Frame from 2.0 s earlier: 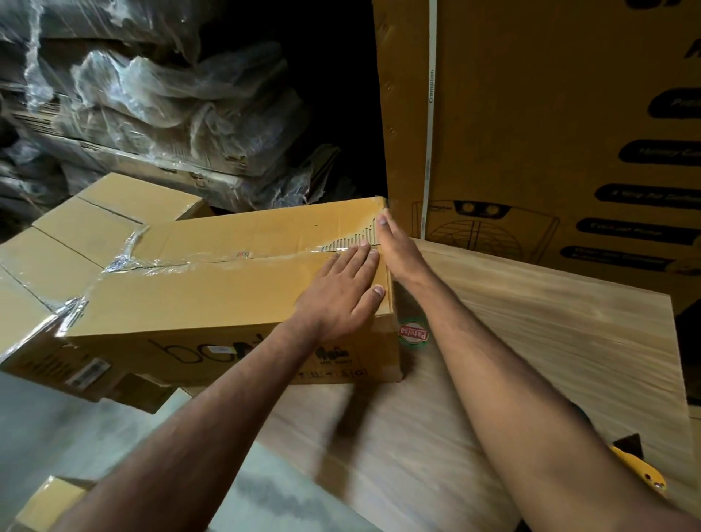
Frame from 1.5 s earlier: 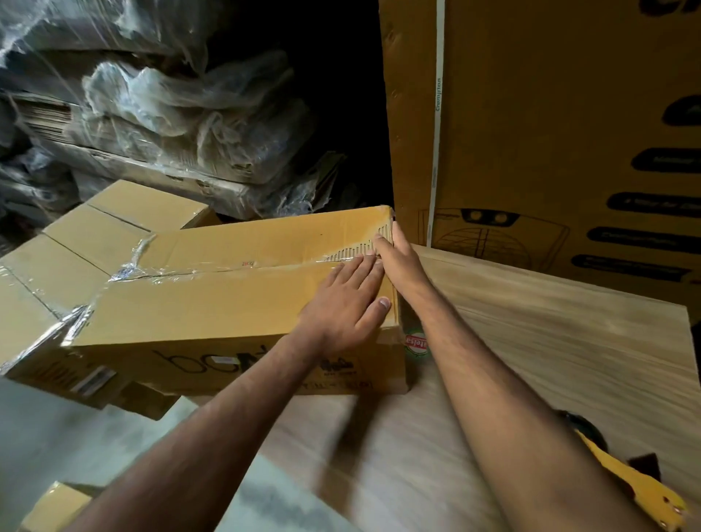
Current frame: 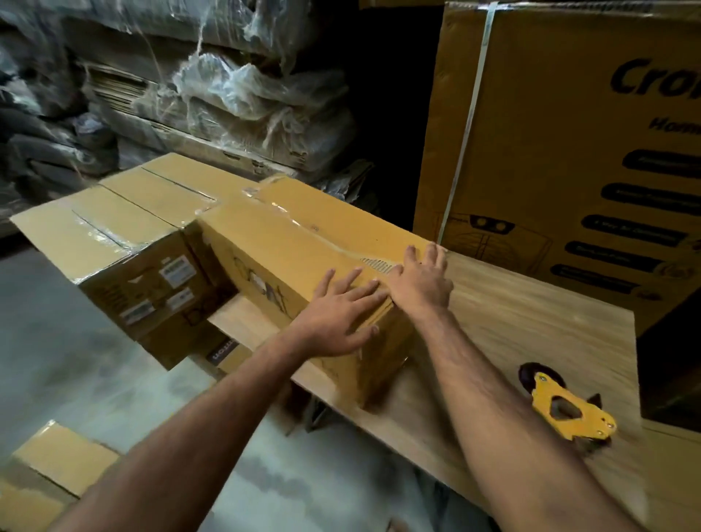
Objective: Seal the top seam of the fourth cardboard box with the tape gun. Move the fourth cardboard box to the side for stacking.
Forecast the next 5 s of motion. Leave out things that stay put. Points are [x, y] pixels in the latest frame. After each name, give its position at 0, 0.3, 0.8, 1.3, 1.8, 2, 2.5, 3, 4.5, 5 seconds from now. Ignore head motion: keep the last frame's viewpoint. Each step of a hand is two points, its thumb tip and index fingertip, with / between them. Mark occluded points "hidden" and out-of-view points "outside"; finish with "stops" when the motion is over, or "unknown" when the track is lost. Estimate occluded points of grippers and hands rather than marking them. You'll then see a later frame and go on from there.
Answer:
taped boAt cardboard box with torn corner patch: [312, 280] [303, 318] [301, 337] [202, 257] [88, 174] [90, 169] [101, 161] [99, 154] hidden hidden
boAt cardboard box with white labels and torn seam strip: [55, 477] [55, 477] [55, 477] [55, 477] hidden hidden hidden hidden [68, 487] [76, 463]
left hand: [377, 324]/[385, 285] [237, 347]/[249, 327] [218, 367]/[219, 368] [44, 297]/[76, 300] outside outside [59, 172]/[4, 148] [75, 178]/outside outside outside
right hand: [400, 262]/[412, 245] [351, 339]/[352, 333] [362, 354]/[371, 352] [272, 280]/[281, 279] [142, 136]/[150, 149] [135, 129]/[148, 136] [134, 160]/[135, 122] [122, 179]/[118, 145] [124, 481]/[141, 468] [15, 379]/[35, 383]

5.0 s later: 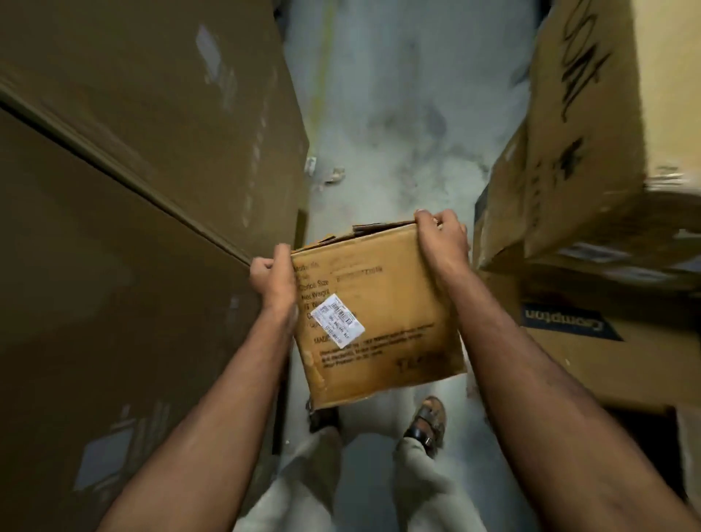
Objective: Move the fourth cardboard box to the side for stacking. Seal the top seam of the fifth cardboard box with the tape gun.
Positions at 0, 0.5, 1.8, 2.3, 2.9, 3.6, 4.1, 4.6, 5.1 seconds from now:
boAt cardboard box with white labels and torn seam strip: [376, 313] [421, 348] outside outside outside outside stops
left hand: [285, 244]/[280, 260] [218, 309]/[250, 340] unknown
right hand: [423, 210]/[426, 222] outside/[678, 238] unknown

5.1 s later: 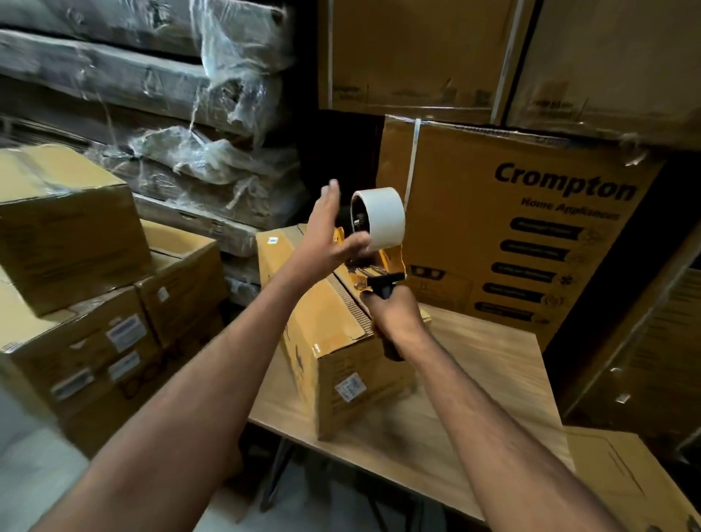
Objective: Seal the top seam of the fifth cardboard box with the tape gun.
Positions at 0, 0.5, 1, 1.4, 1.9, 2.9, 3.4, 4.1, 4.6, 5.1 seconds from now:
yellow and black tape gun: [375, 247] [363, 224] [361, 213] [338, 216] [328, 224] [318, 237] [316, 232] [331, 251] [346, 272] [355, 282]
left hand: [375, 222]/[331, 183] [322, 234]/[327, 239] [327, 225]/[328, 232] [311, 226]/[313, 228] [296, 215]/[293, 220] [294, 227]/[289, 234] [296, 238]/[293, 239] [307, 246]/[300, 235] [314, 256]/[306, 243] [324, 280]/[317, 257]
right hand: [364, 296]/[367, 304] [354, 262]/[358, 271] [357, 246]/[360, 253] [332, 240]/[335, 248] [320, 245]/[322, 250] [312, 256]/[314, 260] [309, 243]/[315, 254] [335, 263]/[333, 275] [351, 286]/[347, 302] [368, 297]/[365, 316]

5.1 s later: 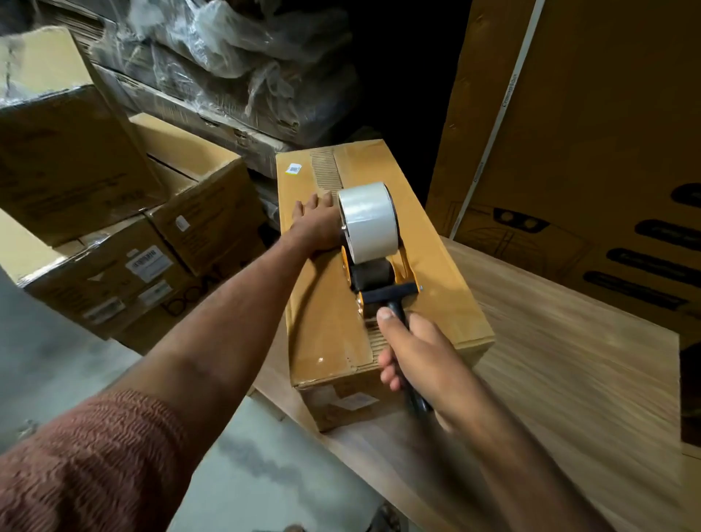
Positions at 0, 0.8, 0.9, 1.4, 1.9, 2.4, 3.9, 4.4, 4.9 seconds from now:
boAt cardboard box with white labels and torn seam strip: [367, 285] [367, 285] [367, 285] [367, 285] [367, 285] [367, 285] [367, 285] [367, 285] [361, 262]
yellow and black tape gun: [375, 263] [426, 361] [431, 360] [459, 376] [426, 391] [414, 385] [544, 459] [552, 448] [552, 448]
left hand: [349, 235]/[344, 198] [366, 264]/[363, 248] [378, 287]/[380, 271] [372, 370]/[390, 329] [368, 358]/[385, 311] [379, 375]/[384, 310] [463, 517]/[460, 483] [393, 346]/[364, 300] [370, 349]/[359, 287]
right hand: [382, 305]/[374, 331] [428, 475]/[422, 483] [428, 479]/[427, 484] [442, 490]/[438, 505] [414, 488]/[419, 500] [403, 469]/[410, 472] [515, 527]/[507, 510] [409, 345]/[417, 309] [388, 352]/[412, 299]

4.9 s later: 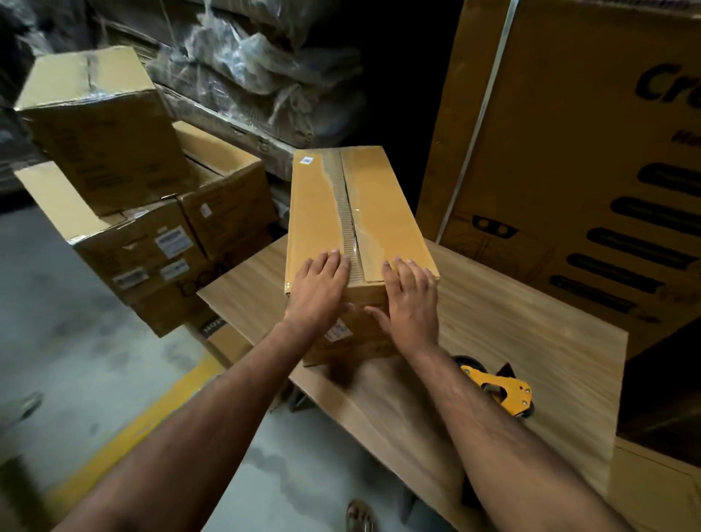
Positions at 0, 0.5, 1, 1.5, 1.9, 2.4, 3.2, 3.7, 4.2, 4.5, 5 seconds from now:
boAt cardboard box with white labels and torn seam strip: [356, 252] [354, 282] [367, 305] stops
left hand: [353, 301]/[347, 250] [310, 313]/[312, 316] [344, 255]/[348, 237] [357, 183]/[354, 181] [353, 159]/[354, 168] [354, 160]/[349, 168] [351, 167]/[354, 159] [351, 182]/[356, 171] [352, 198]/[356, 187] [349, 215]/[357, 208] [347, 232]/[354, 231]
right hand: [367, 306]/[389, 264] [362, 294]/[373, 308] [352, 234]/[355, 226] [359, 168]/[362, 164] [361, 161]/[362, 170] [356, 154]/[361, 163] [364, 167]/[358, 159] [361, 179]/[357, 170] [361, 194]/[356, 185] [362, 207]/[355, 199] [360, 239]/[353, 227]

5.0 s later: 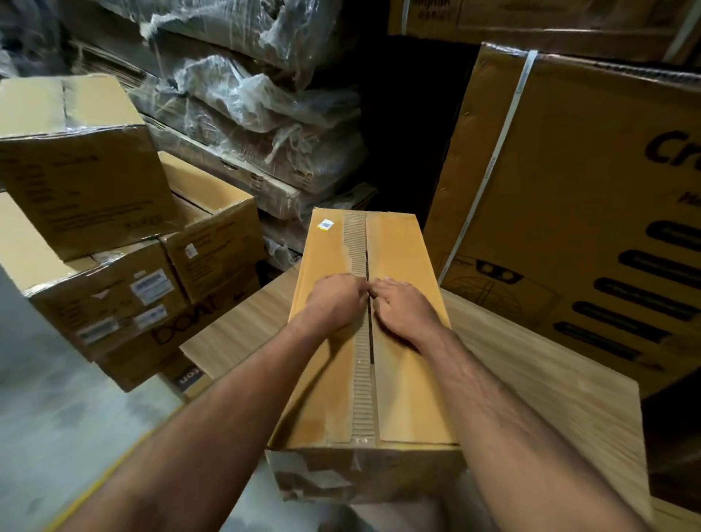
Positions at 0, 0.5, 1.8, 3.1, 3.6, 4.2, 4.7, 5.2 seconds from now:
boAt cardboard box with white labels and torn seam strip: [367, 356] [367, 356] [375, 353] [299, 328] [306, 303] [255, 340] stops
yellow and black tape gun: hidden [537, 472] [537, 472] [537, 472] [537, 472] [537, 472] [521, 477] [509, 386]
left hand: [365, 289]/[369, 285] [363, 326]/[368, 319] [365, 462]/[377, 403] [470, 358]/[418, 315] [420, 323]/[404, 280] [387, 324]/[379, 281] [457, 509]/[472, 478] [449, 402]/[455, 355]
right hand: [377, 296]/[367, 280] [379, 343]/[367, 323] [377, 457]/[374, 410] [419, 286]/[413, 279] [415, 288]/[421, 273] [388, 303]/[403, 282] outside [496, 450]/[509, 456]

